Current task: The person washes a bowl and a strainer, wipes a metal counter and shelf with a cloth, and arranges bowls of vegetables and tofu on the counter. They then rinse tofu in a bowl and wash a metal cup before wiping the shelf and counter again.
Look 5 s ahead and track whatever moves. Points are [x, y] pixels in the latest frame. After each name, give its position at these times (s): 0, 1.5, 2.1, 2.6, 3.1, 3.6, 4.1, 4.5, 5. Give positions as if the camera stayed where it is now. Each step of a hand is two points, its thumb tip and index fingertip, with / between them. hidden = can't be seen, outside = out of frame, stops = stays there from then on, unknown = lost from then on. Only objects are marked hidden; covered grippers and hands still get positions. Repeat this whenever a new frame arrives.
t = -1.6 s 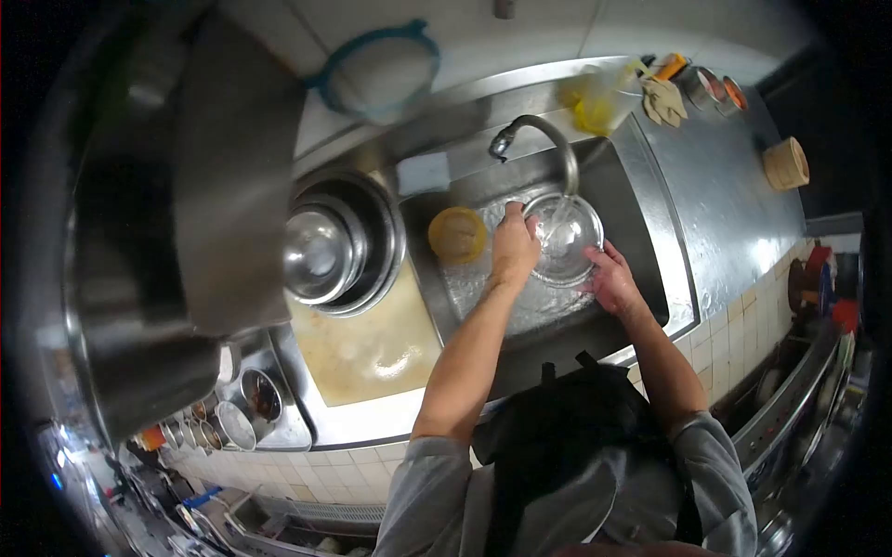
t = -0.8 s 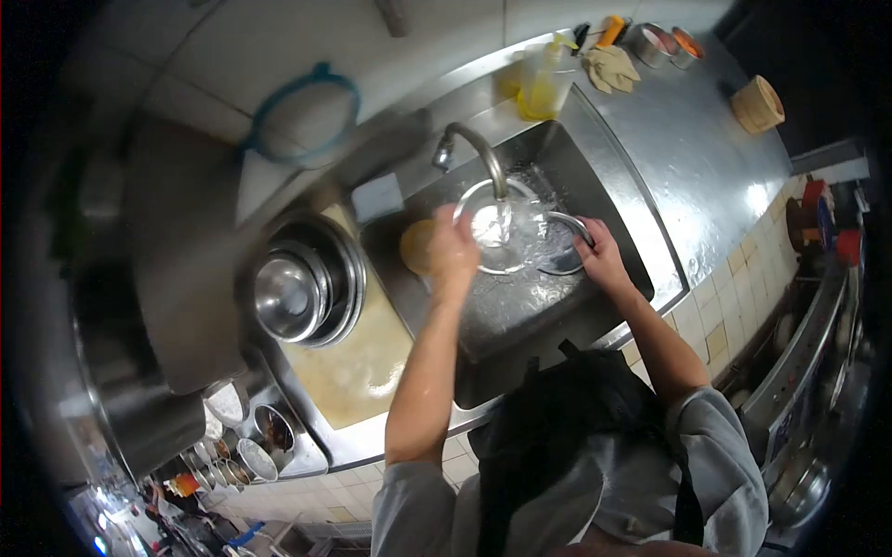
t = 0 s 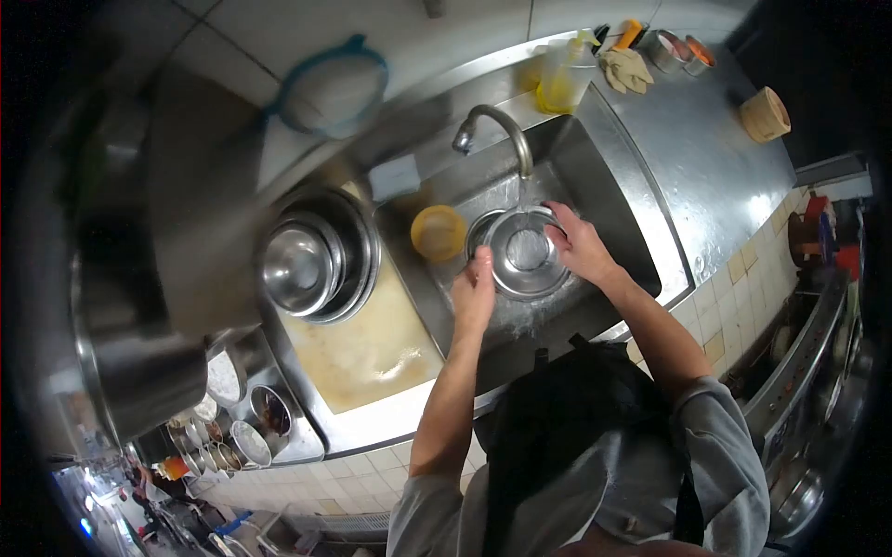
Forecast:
small steel bowl: [525, 252] [506, 241] [558, 196] [546, 211] [549, 210] [544, 221] [494, 277] [463, 274] [441, 306]
small steel bowl: [507, 242] [497, 220] hidden hidden hidden [554, 193] [539, 220] [551, 231] [443, 291]
left hand: [487, 251]/[489, 268] [480, 227]/[479, 231] [551, 168]/[555, 141] [531, 182]/[519, 170] [540, 182]/[520, 176] [527, 212]/[533, 189] [475, 287]/[466, 296] [449, 291]/[436, 271] [409, 328]/[381, 314]
right hand: [549, 230]/[547, 205] [553, 223]/[548, 207] [589, 213]/[585, 196] [578, 225]/[572, 202] [575, 228]/[572, 203] [592, 206]/[569, 207] [556, 206]/[552, 189] [582, 231]/[560, 219] [467, 274]/[456, 247]

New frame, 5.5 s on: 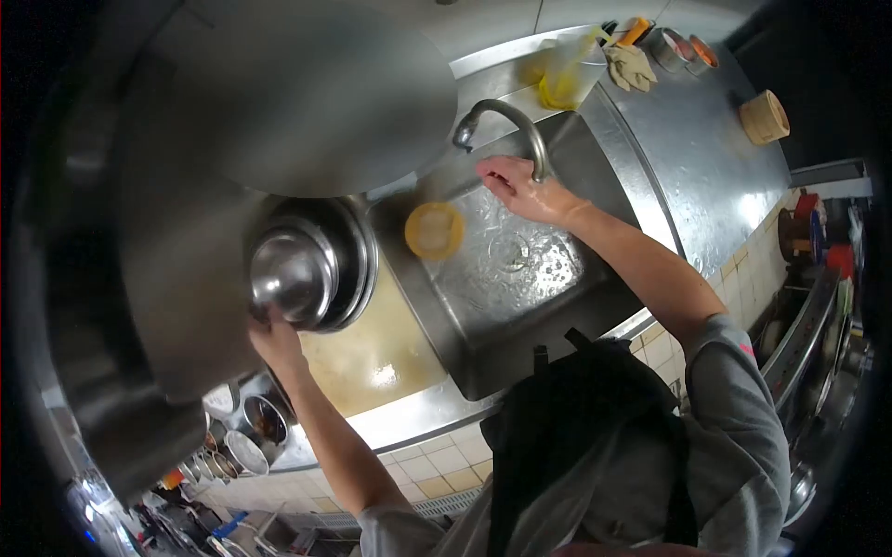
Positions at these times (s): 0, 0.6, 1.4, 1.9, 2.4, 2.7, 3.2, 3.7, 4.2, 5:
metal drain strainer: [513, 252] [513, 252] [513, 252] [510, 268] [693, 279] [735, 327] [725, 267] [748, 291] [573, 270] [513, 254]
left hand: [268, 302]/[243, 296] [324, 370]/[281, 370] [516, 298]/[509, 290] [517, 281]/[515, 271] [674, 294]/[693, 295] [717, 323]/[739, 301] [668, 313]/[685, 286] [682, 314]/[687, 284] [566, 284]/[549, 274] [516, 254]/[496, 248]
right hand: [491, 181]/[485, 170] [473, 154]/[470, 142] [600, 249]/[595, 251] [644, 283]/[638, 283] [719, 300]/[705, 282] [741, 337]/[738, 329] [732, 272]/[732, 270] [756, 294]/[752, 287] [684, 298]/[677, 274] [730, 273]/[727, 263]

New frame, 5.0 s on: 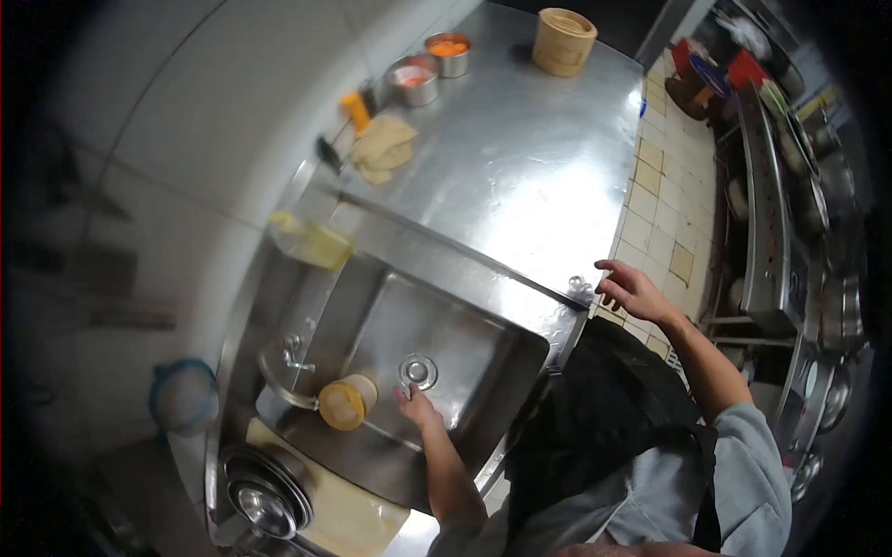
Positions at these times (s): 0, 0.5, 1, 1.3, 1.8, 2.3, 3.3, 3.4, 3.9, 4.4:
beige cloth: [382, 146] [382, 146] [386, 136] [454, 140] [545, 101] [585, 97] [490, 14] [490, 10] [608, 51] [596, 126]
left hand: [411, 384]/[396, 386] [488, 313]/[461, 308] [406, 133]/[381, 127] [499, 151]/[484, 133] [571, 100]/[548, 85] [620, 103]/[602, 88] [517, 8]/outside [516, 5]/outside [630, 59]/[623, 48] [633, 126]/[615, 112]
right hand: [604, 282]/[598, 267] [643, 203]/[632, 200] [674, 190]/[667, 190] [681, 192]/[673, 195] [704, 194]/[698, 195] [711, 136]/[705, 139] [679, 105]/[676, 109] [681, 112]/[678, 115] [671, 106]/[666, 109] [679, 156]/[674, 160]

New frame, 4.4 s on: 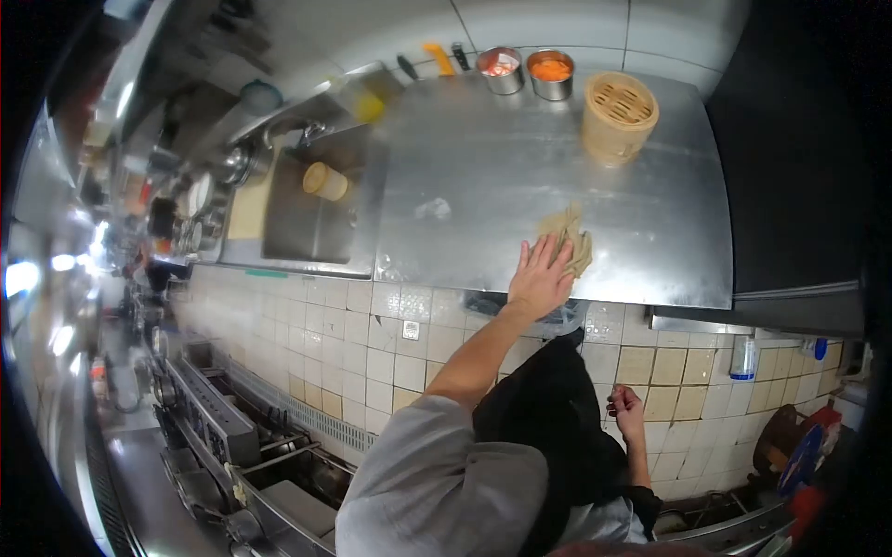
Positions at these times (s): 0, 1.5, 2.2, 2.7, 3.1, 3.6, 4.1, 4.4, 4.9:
beige cloth: [564, 241] [370, 117] [370, 100] [362, 191] [325, 243] hidden hidden hidden [347, 195]
left hand: [569, 276]/[567, 243] [368, 119]/[369, 104] [369, 101]/[361, 85] [366, 210]/[370, 196] [329, 256]/[327, 239] [357, 267]/[367, 260] [356, 270]/[363, 265] [353, 260]/[360, 255] [352, 201]/[353, 200]
right hand: [616, 392]/[614, 388] [493, 343]/[505, 345] [467, 284]/[477, 286] [469, 306]/[480, 306] [484, 288]/[491, 287] [494, 312]/[501, 313] [494, 314]/[499, 319] [516, 297]/[518, 303] [656, 152]/[656, 160]

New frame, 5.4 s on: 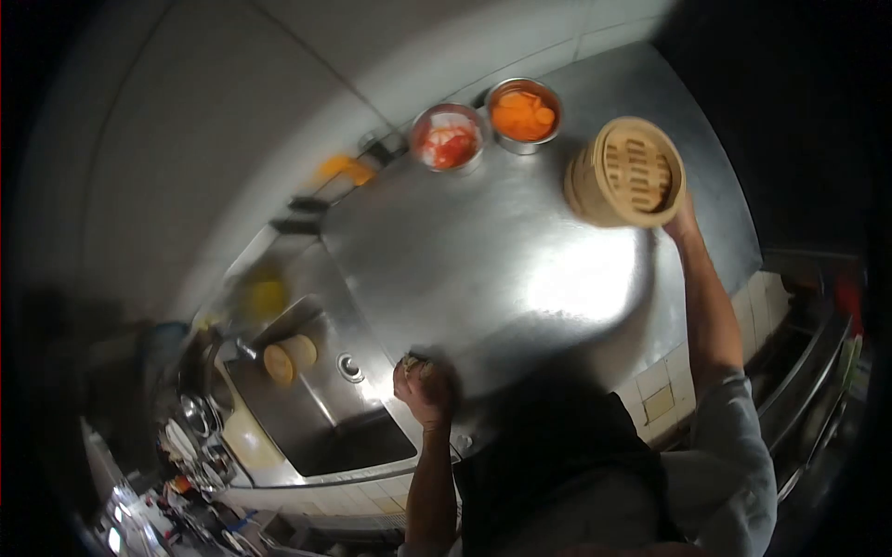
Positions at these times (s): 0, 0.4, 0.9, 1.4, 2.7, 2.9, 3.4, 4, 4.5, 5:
beige cloth: [414, 366] [409, 364] [415, 374] [386, 416] [274, 462] [289, 447] [271, 405] [251, 378] [276, 403] [272, 421]
bamboo steamer stack: [624, 174] [523, 287] [442, 312] [336, 229] stops
left hand: [436, 371]/[419, 362] [433, 370]/[418, 362] [429, 387]/[412, 373] [395, 426]/[378, 411] [272, 471]/[268, 462] [262, 441]/[267, 431] [234, 343]/[241, 349] [245, 381]/[257, 372] [235, 379]/[220, 364] [257, 396]/[254, 369]
right hand: [663, 168]/[649, 162] [570, 263]/[561, 250] [479, 354]/[477, 327] [373, 360]/[391, 314] [314, 474]/[306, 446] [283, 453]/[275, 430] [266, 416]/[265, 398] [257, 406]/[243, 381] [278, 415]/[269, 394] [272, 434]/[264, 413]

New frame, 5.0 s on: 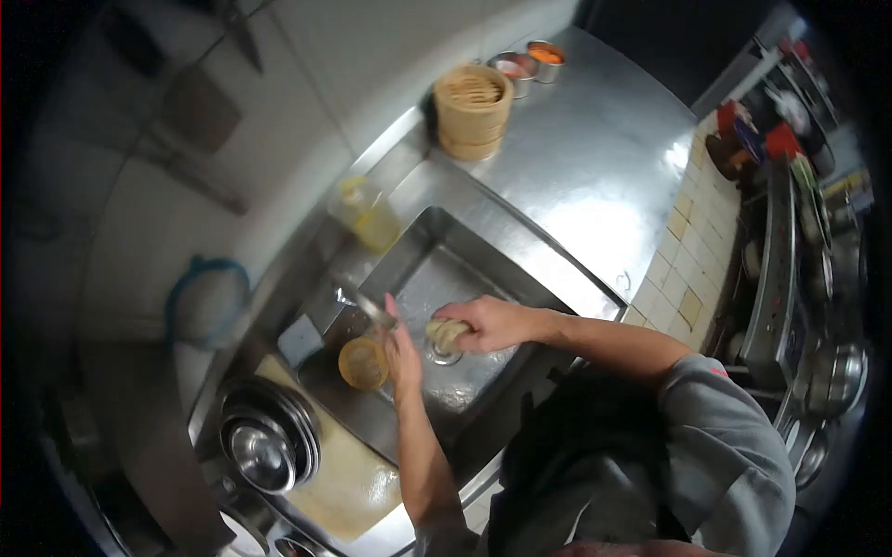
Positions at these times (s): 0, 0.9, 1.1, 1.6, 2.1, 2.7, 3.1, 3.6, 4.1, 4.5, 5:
beige cloth: [447, 333] [455, 352] [417, 350] [451, 357] [466, 362] [486, 371] [557, 306] [573, 275] stops
steel pot of tofu: outside outside outside outside outside outside outside outside outside [160, 532] outside
left hand: [407, 318]/[384, 299] [433, 348]/[435, 331] [433, 354]/[412, 346] [434, 365]/[406, 366] [478, 384]/[469, 357] [475, 364]/[492, 369] [567, 300]/[535, 292] [580, 311]/[545, 284] unknown
right hand: [459, 343]/[435, 319] [480, 314]/[455, 343] [444, 343]/[433, 345] [454, 372]/[440, 369] [482, 402]/[471, 390] [505, 391]/[495, 375] [599, 331]/[579, 292] [627, 276]/[607, 250] [563, 297]/[545, 285] [549, 349]/[534, 338] [542, 351]/[529, 342]

